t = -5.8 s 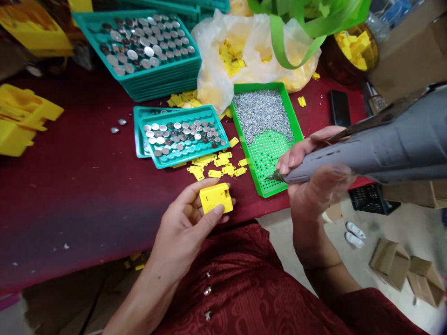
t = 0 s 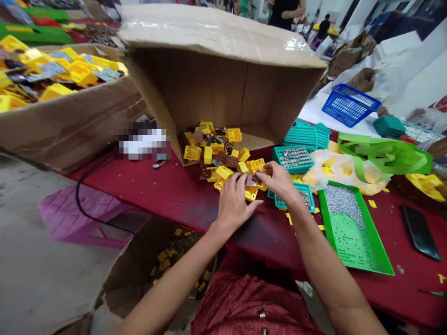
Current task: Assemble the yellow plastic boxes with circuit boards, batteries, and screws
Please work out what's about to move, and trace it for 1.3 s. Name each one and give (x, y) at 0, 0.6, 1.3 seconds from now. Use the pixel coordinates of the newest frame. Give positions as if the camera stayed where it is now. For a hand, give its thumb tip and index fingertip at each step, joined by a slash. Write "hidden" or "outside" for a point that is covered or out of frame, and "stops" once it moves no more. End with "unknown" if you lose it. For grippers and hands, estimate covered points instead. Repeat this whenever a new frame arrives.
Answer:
yellow plastic box shell: (223, 173) (213, 167) hidden
yellow box shell with circuit board: (256, 167) (268, 170) (265, 160)
left hand: (259, 199)/(249, 176) (209, 161)/(213, 158) (236, 183)/(247, 169)
right hand: (258, 172)/(261, 169) (273, 164)/(271, 161) (265, 152)/(263, 150)

